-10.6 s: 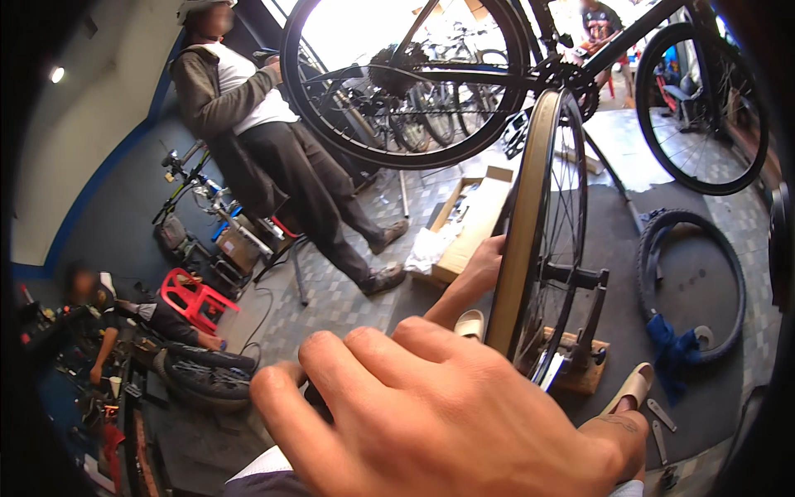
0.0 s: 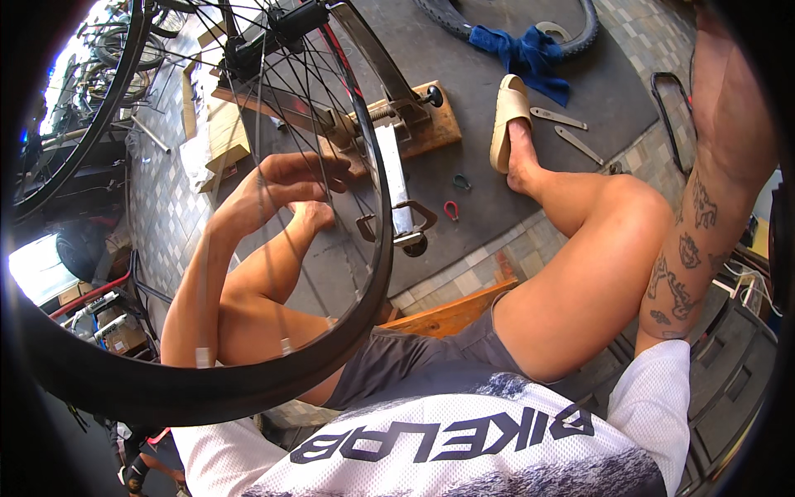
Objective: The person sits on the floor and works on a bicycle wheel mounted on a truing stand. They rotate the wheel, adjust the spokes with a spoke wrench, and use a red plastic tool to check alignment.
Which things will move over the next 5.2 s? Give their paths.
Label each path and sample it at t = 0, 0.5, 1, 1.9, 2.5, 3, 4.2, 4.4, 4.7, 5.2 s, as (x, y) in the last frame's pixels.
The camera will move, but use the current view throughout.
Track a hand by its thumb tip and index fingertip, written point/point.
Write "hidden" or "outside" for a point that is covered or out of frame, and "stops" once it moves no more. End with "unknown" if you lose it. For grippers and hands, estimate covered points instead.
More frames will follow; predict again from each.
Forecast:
black spoked bicycle wheel with tan rim tape: (271, 40) (273, 40) (280, 43) (388, 21) (381, 23) (351, 20) (298, 54) (281, 49) (278, 47) (277, 43)
left hand: (329, 189)/(343, 162) (339, 181)/(346, 157) (337, 189)/(345, 162) (113, 27)/(103, 62) (108, 49)/(93, 89) (109, 38)/(93, 76) (188, 86)/(195, 83) (217, 133)/(223, 125) (242, 151)/(243, 140) (249, 162)/(251, 146)

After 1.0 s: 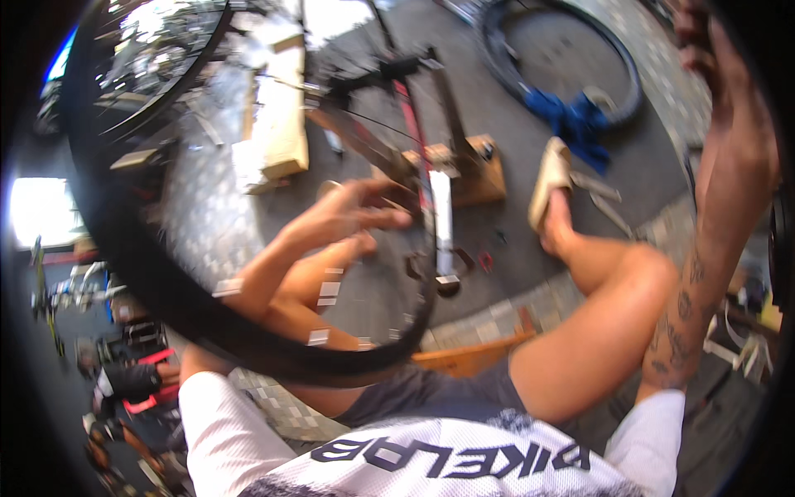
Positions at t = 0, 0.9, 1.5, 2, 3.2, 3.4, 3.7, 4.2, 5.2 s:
black spoked bicycle wheel with tan rim tape: (366, 77) (464, 80) (457, 80) (436, 74) (375, 89) (361, 81) (360, 79) (362, 76) (401, 80)
left hand: (397, 223)/(406, 200) (198, 8)/(181, 39) (190, 28)/(166, 61) (193, 17)/(169, 49) (268, 92)/(273, 90) (293, 145)/(297, 138) (315, 168)/(315, 158) (319, 180)/(321, 165) (337, 180)/(329, 156)

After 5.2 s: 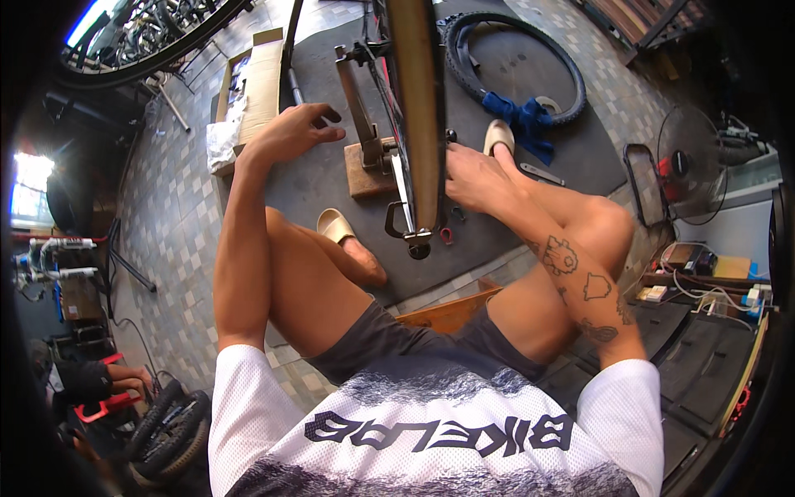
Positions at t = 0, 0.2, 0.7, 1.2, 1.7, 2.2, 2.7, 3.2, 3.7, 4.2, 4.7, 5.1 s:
black spoked bicycle wheel with tan rim tape: (404, 62) (412, 52) (378, 49) (383, 47) (368, 59) (365, 65) (409, 53) (408, 51) (406, 49) (402, 49) (376, 53) (373, 52)
red spoke wrench: (446, 235) (446, 235) (441, 236) (441, 223) (461, 163) (453, 175) (455, 177) (457, 179) (458, 181) (455, 183) (451, 180) (450, 177)
left hand: (340, 133)/(330, 118) (336, 129)/(328, 118) (358, 166)/(356, 147) (383, 178)/(381, 173) (399, 163)/(405, 156) (397, 167)/(403, 163) (391, 159)/(404, 161) (381, 160)/(392, 163) (391, 159)/(395, 162) (388, 163)/(392, 162) (354, 166)/(382, 176) (359, 164)/(370, 167)
right hand: (429, 176)/(437, 158) (465, 172)/(463, 180) (440, 236)/(454, 230) (440, 225)/(447, 225) (463, 169)/(465, 169) (454, 177)/(454, 178) (459, 178)/(459, 179) (457, 180)/(458, 181) stops

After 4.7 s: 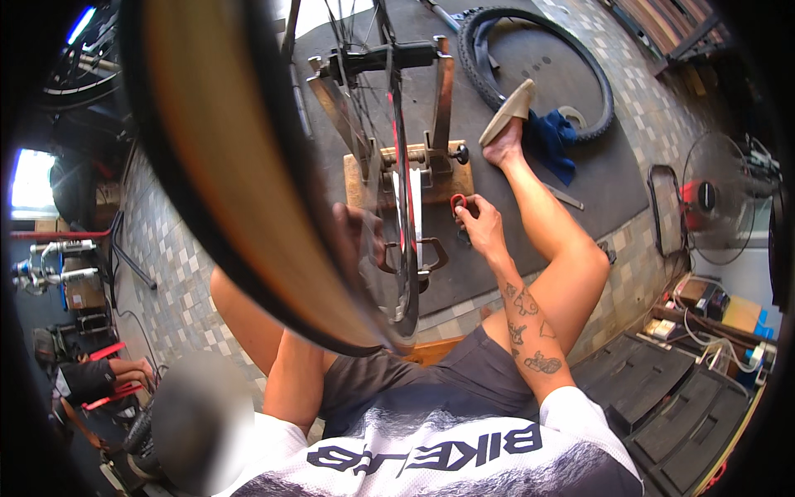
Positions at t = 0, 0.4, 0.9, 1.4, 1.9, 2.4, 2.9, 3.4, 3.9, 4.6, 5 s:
black spoked bicycle wheel with tan rim tape: (366, 62) (367, 59) (368, 58) (358, 59) (349, 78) (344, 89) (347, 91) (348, 101) (346, 96) (345, 98) (349, 88)
red spoke wrench: (458, 204) (458, 202) (457, 201) (441, 194) (399, 217) (397, 225) (398, 218) (393, 216) (397, 227) (397, 220) (431, 196)
left hand: (336, 209)/(370, 219) (346, 200)/(360, 201) (362, 202)/(368, 198) (395, 212)/(385, 190) (393, 224)/(389, 200) (383, 216)/(393, 209) (406, 215)/(385, 228) (411, 211)/(389, 230) (391, 229)/(397, 207) (415, 224)/(401, 218) (378, 200)/(390, 187)
right hand: (458, 207)/(459, 206) (459, 206)/(460, 204) (458, 205)/(459, 203) (441, 205)/(440, 199) (407, 228)/(402, 218) (404, 234)/(401, 208) (405, 229)/(404, 214) (404, 227)/(400, 215) (407, 233)/(404, 210) (410, 240)/(409, 216) (427, 214)/(432, 198)

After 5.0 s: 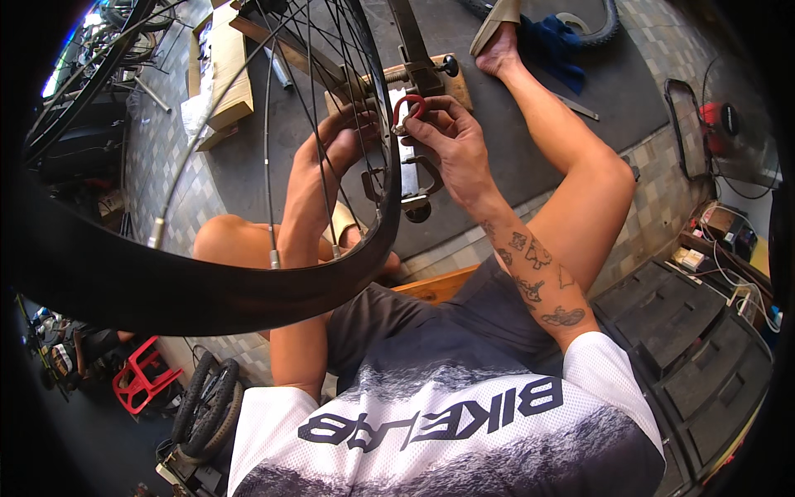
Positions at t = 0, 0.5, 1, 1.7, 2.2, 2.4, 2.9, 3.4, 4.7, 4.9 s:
black spoked bicycle wheel with tan rim tape: (286, 19) (288, 27) (288, 26) (288, 32) (288, 28) (288, 30) stops
red spoke wrench: (407, 111) (377, 155) (376, 154) (408, 97) (381, 145) (382, 142) (380, 144) (378, 151) (373, 170) (377, 167)
left hand: (343, 126)/(360, 110) (365, 125)/(368, 107) (365, 153)/(378, 146) (373, 122)/(368, 101) (308, 109)/(340, 99) (326, 124)/(349, 107) (333, 124)/(354, 113) (387, 151)/(379, 149) (353, 168)/(378, 161) (377, 164)/(380, 161)
right hand: (405, 131)/(409, 113) (389, 169)/(385, 154) (382, 159)/(380, 138) (412, 110)/(410, 103) (391, 157)/(391, 149) (390, 157)/(388, 150) (386, 159)/(382, 134) (391, 165)/(384, 134) (382, 176)/(378, 151) (386, 173)/(382, 141)

